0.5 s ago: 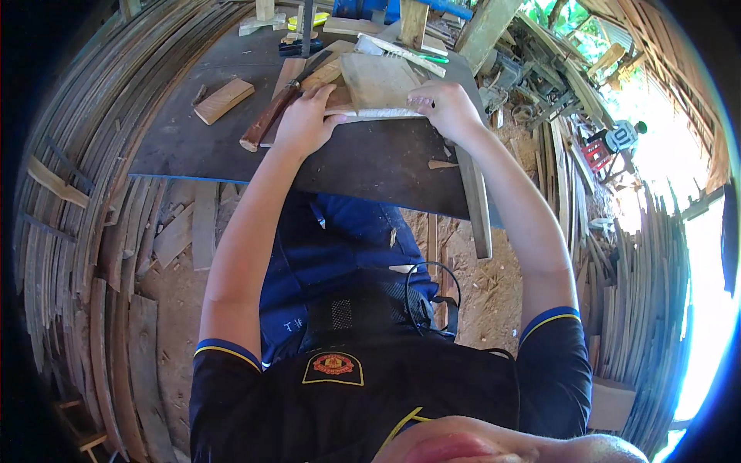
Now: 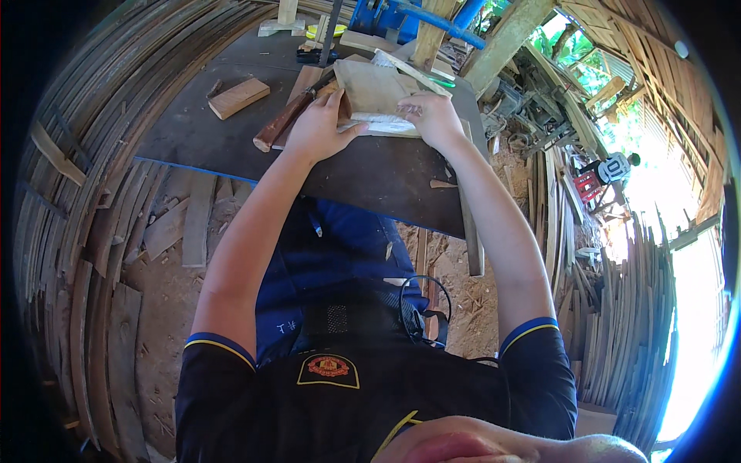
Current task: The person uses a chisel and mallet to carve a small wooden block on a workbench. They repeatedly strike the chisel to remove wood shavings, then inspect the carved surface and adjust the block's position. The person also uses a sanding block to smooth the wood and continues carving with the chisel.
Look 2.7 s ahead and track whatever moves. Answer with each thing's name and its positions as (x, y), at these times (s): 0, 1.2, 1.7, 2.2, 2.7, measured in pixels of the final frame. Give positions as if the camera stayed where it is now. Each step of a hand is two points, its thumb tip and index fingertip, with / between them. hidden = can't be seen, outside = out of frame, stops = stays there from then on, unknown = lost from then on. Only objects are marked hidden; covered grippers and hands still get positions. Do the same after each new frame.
long blade tool with reddish-brown wooden handle: (296, 106) (275, 93) (234, 88) (231, 82) (231, 78)
left hand: (361, 126)/(338, 88) (253, 111)/(242, 109) (199, 114)/(193, 107) (217, 95)/(210, 87) (240, 114)/(221, 92)

